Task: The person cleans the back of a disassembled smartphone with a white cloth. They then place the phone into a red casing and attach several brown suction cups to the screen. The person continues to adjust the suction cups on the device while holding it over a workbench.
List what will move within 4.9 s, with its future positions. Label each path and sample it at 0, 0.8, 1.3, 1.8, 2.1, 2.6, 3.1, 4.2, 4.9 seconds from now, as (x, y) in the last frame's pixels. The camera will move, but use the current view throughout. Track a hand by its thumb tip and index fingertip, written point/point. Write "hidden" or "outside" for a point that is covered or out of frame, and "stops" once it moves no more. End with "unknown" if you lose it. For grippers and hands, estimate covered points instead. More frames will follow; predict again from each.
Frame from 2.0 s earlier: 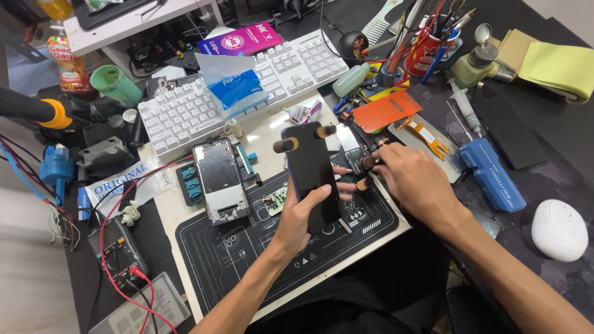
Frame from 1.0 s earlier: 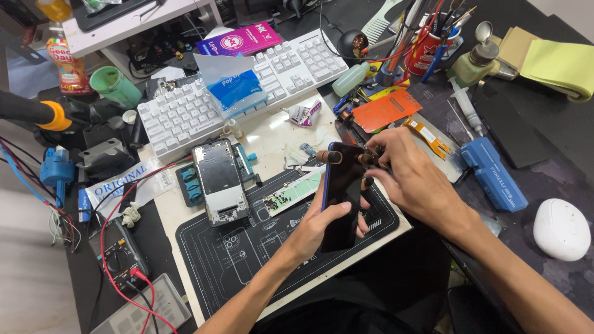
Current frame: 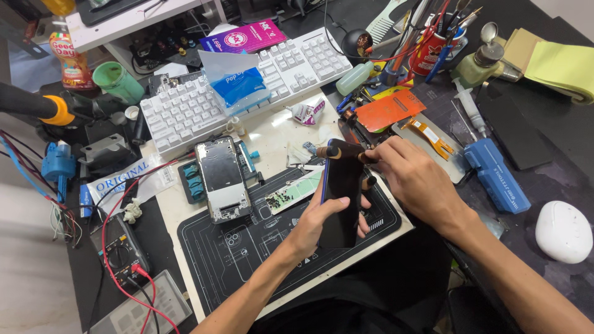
blue-edged smartphone: (342, 195) (340, 193) (336, 191) (338, 192) (337, 191) (346, 195) (351, 222) (368, 236) (451, 161)
brown screw clamp: (366, 158) (366, 159) (364, 156) (365, 159) (375, 153) (388, 138) (388, 144) hidden hidden
brown screw clamp: (329, 151) (326, 150) (322, 147) (326, 148) (321, 147) (337, 155) (359, 170) (380, 144) hidden
left hand: (346, 198)/(354, 172) (338, 196)/(356, 187) (335, 195)/(352, 187) (340, 195)/(362, 199) (335, 196)/(353, 185) (347, 205)/(348, 161) (357, 222)/(367, 182) (362, 242)/(384, 205) (380, 184)/(388, 164)
right hand: (377, 167)/(374, 157) (370, 172)/(371, 155) (374, 177)/(374, 154) (369, 170)/(369, 159) (395, 153)/(392, 141) (396, 138)/(394, 121) (360, 182)/(379, 174) (384, 147)/(392, 140) (401, 159)/(395, 156)

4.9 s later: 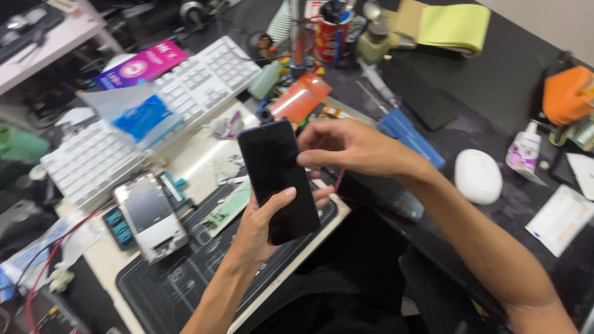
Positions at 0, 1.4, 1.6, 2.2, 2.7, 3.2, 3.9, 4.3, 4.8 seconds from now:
blue-edged smartphone: (279, 181) (479, 101) (481, 104) (451, 113) (382, 135) stops
red-edged smartphone: (381, 193) (405, 193) (386, 170) (232, 204) (243, 234) (255, 235) stops
brown screw clamp: (292, 188) (292, 188) (292, 188) (292, 188) (288, 196) (262, 194) (258, 197) (272, 197) (271, 199)
brown screw clamp: hidden hidden hidden (237, 244) (241, 274) (254, 276) (259, 273) stops
left hand: (293, 191)/(302, 166) (397, 199)/(395, 179) (386, 180)/(378, 150) (215, 186)/(221, 174) (232, 211)/(245, 189) (255, 212)/(263, 187) (259, 212)/(266, 200) (267, 215)/(269, 198) (267, 219)/(267, 199)
right hand: (305, 161)/(303, 158) (483, 81)/(489, 83) (475, 82)/(491, 83) (391, 80)/(394, 65) (295, 199)/(290, 187) (277, 202)/(265, 183) (275, 203)/(259, 184) (275, 200)/(295, 195) (272, 205)/(292, 200)

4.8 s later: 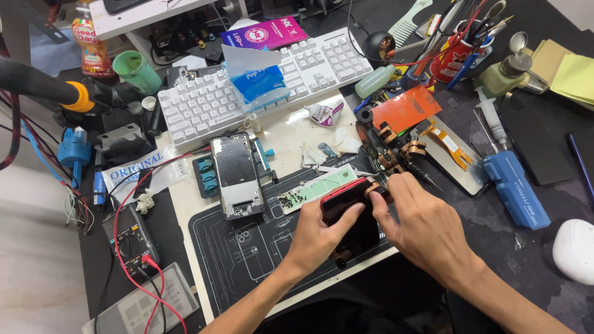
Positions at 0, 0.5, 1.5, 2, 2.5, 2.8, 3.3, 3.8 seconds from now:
red-edged smartphone: (351, 221) (337, 194) (341, 199) (340, 200) (339, 199) (340, 200) (351, 212) (353, 211)
brown screw clamp: (374, 191) (332, 152) (341, 159) (344, 162) (350, 166) stops
brown screw clamp: (341, 259) (335, 236) (338, 239) (339, 241) (340, 239) (341, 242) (343, 252) (345, 253)
brown screw clamp: hidden (411, 151) (367, 178) (362, 185) (366, 189) (364, 191) (366, 197) (369, 198)
left hand: (360, 209)/(362, 190) (323, 172)/(331, 165) (339, 191)/(341, 179) (341, 194)/(343, 181) (345, 197)/(346, 179) (343, 196)/(344, 181) (345, 198)/(348, 183) (347, 200)/(351, 185)
right hand: (373, 197)/(391, 199) (414, 154)/(418, 152) (387, 191)/(370, 177) (385, 203)/(361, 187) (367, 200)/(378, 186) (367, 209)/(368, 182) (373, 205)/(368, 185) (371, 209)/(368, 189)

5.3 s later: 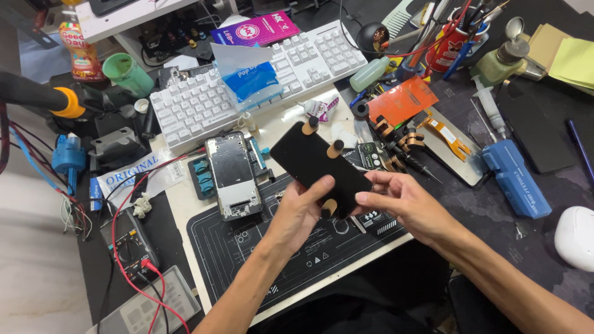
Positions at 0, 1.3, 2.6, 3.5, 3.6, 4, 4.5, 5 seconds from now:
brown screw clamp: (310, 125) (306, 133) (311, 137) (313, 137) stops
brown screw clamp: (329, 208) (318, 216) (321, 221) stops
brown screw clamp: (335, 148) (329, 158) (333, 163) stops
brown screw clamp: (382, 158) (390, 160) (360, 184) (359, 190) stops
left hand: (327, 179)/(331, 166) (336, 189)/(336, 166) (340, 194)/(344, 173) (340, 195)/(343, 173) (341, 195)/(343, 173) (341, 195)/(345, 175) stops
right hand: (359, 198)/(351, 191) (400, 160)/(389, 141) (368, 195)/(364, 170) (367, 196)/(357, 182) (368, 197)/(357, 181) (369, 196)/(351, 179) (366, 196)/(362, 179) (366, 197)/(356, 181)

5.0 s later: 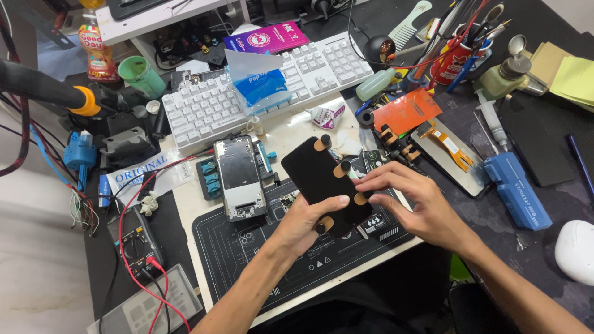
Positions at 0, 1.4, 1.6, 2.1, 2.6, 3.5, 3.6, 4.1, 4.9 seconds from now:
red-edged smartphone: (328, 186) (358, 230) (366, 248) (344, 179) (330, 191) (336, 198) stops
brown screw clamp: (322, 143) (384, 194) (376, 200) (357, 215) (330, 233) (340, 241) stops
brown screw clamp: (325, 225) (332, 263) (330, 276) (332, 141) (326, 151) (340, 164) (340, 164) (339, 162) (334, 160)
brown screw clamp: (342, 169) (382, 231) (392, 259) (327, 189) (325, 202) (322, 223) (321, 224) (320, 221) (319, 218)
brown screw clamp: (363, 198) (381, 270) (378, 292) (303, 168) (290, 179) (301, 193) (301, 194) (299, 194) (296, 192)
brown screw clamp: hidden hidden hidden hidden (401, 169) (369, 177) (365, 174) (359, 178) (357, 181)
left hand: (345, 200)/(350, 184) (364, 261)/(380, 223) (364, 281)/(387, 256) (293, 163)/(329, 157) (334, 195)/(350, 178) (345, 201)/(346, 167) (344, 200)/(346, 169) (340, 197)/(342, 179) (337, 198)/(338, 181)
right hand: (370, 203)/(360, 186) (381, 202)/(373, 167) (375, 227)/(365, 218) (375, 204)/(360, 179) (405, 169)/(400, 159) (378, 186)/(381, 169) (371, 188)/(374, 168) (362, 191)/(369, 174) (364, 196)/(357, 168)

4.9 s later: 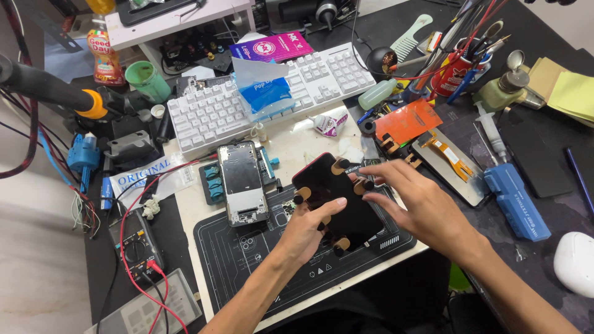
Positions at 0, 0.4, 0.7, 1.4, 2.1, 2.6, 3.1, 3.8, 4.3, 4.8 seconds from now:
right hand: (370, 201)/(363, 174) (367, 198)/(358, 179) (365, 199)/(361, 180) (366, 205)/(357, 185) (368, 205)/(358, 183) (369, 205)/(356, 182) (366, 205)/(358, 181) (371, 203)/(358, 189) (371, 204)/(358, 187) (365, 204)/(365, 188)

